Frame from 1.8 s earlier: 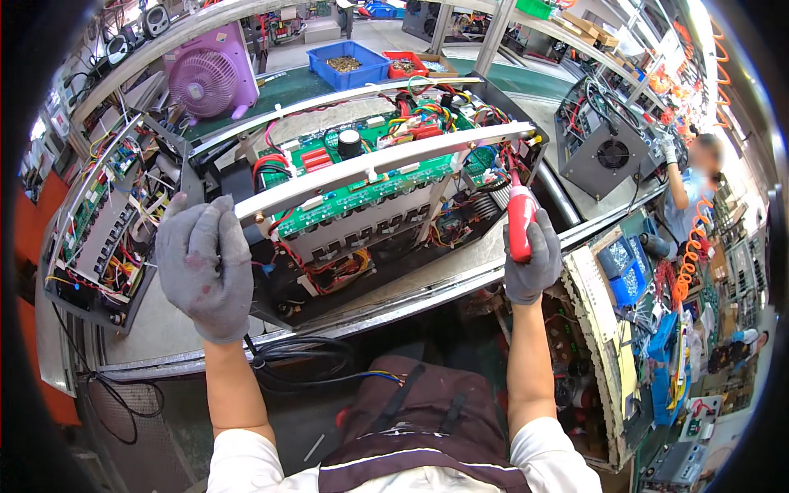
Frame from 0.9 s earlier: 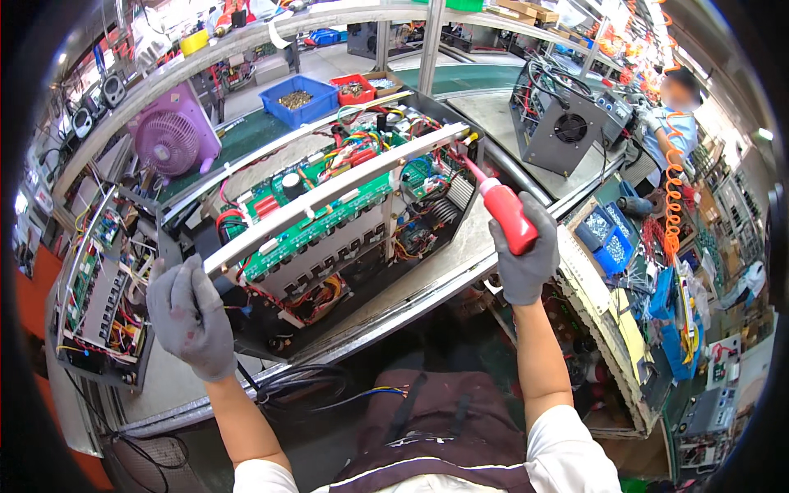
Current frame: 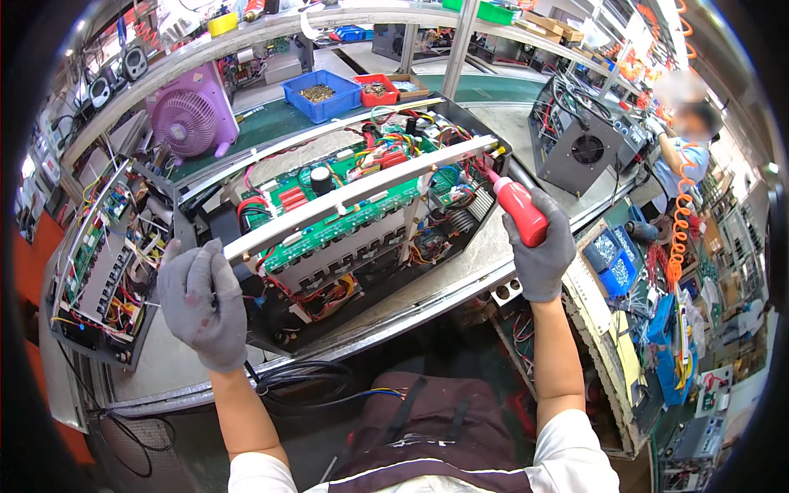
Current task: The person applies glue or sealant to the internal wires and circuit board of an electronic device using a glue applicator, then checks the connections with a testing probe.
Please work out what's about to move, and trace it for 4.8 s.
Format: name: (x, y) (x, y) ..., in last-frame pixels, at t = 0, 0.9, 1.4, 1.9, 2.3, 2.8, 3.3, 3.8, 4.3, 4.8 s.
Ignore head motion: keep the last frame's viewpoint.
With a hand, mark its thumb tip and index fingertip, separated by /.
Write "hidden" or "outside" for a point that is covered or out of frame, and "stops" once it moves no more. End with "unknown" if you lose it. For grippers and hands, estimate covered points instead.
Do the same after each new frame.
red glue bottle: (520, 210) (557, 237) (543, 242) (570, 173) (556, 141) (499, 115) (487, 106) (484, 99) (488, 102) (474, 92)
left hand: (211, 258)/(212, 246) (218, 254)/(215, 248) (216, 247)/(213, 241) (204, 276)/(205, 280) (216, 284)/(214, 287) (212, 295)/(209, 300) (212, 295)/(207, 306) (209, 296)/(205, 305) (210, 296)/(207, 303) (212, 289)/(210, 294)
right hand: (509, 215)/(539, 193) (559, 240)/(572, 229) (568, 258)/(541, 236) (597, 173)/(562, 162) (580, 121)/(550, 131) (501, 103)/(505, 97) (482, 100)/(487, 89) (479, 97)/(481, 82) (485, 91)/(486, 88) (468, 81)/(470, 80)

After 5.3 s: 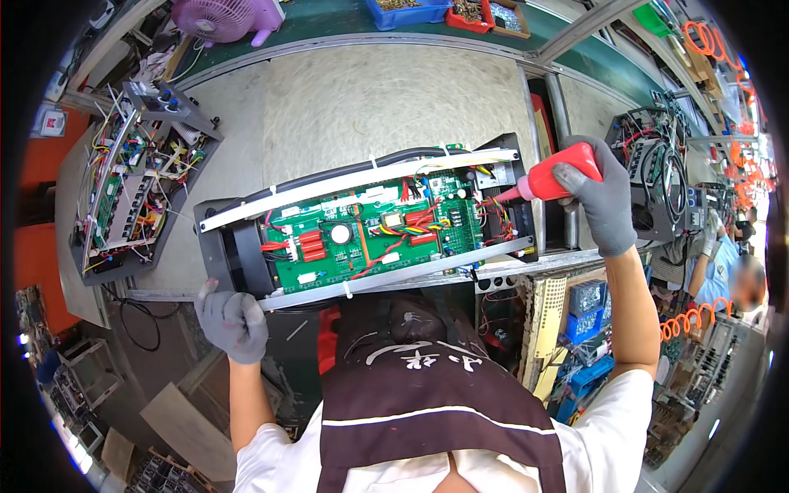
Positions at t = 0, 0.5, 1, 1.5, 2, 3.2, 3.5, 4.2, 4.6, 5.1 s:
red glue bottle: (557, 174) (561, 191) (560, 205) (570, 212) (556, 221) (534, 226) (535, 223) (543, 219) (526, 200) (528, 205)
right hand: (560, 165)/(566, 146) (565, 186)/(574, 159) (558, 210)/(575, 175) (569, 215)/(589, 183) (547, 227)/(577, 193) (524, 228)/(552, 199) (525, 228)/(552, 196) (530, 224)/(557, 192) (519, 203)/(546, 173) (523, 207)/(550, 177)

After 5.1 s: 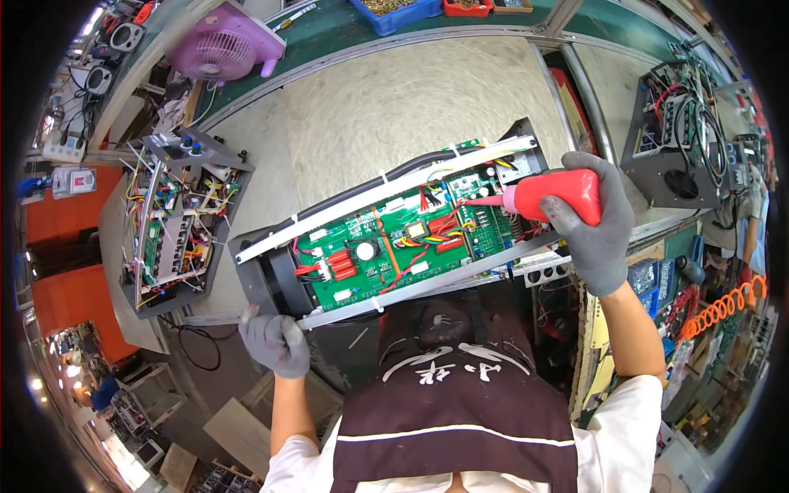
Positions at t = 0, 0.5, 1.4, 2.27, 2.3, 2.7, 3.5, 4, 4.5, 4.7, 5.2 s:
red glue bottle: (552, 196) (518, 225) (537, 239) (555, 252) (547, 258) (462, 297) (468, 294) (507, 262) (393, 266) stops
left hand: (285, 320)/(286, 324) (292, 317)/(291, 321) (297, 315)/(292, 319) (301, 312)/(293, 316) (300, 312)/(295, 316) (302, 309)/(296, 319) (302, 310)/(292, 317) (308, 312)/(300, 316) (306, 312)/(299, 316) stops
right hand: (547, 199)/(571, 161) (506, 239)/(538, 187) (521, 249)/(559, 208) (570, 261)/(596, 208) (559, 268)/(590, 212) (453, 306)/(472, 277) (465, 297)/(475, 274) (504, 270)/(539, 215) (387, 273)/(415, 224) stops

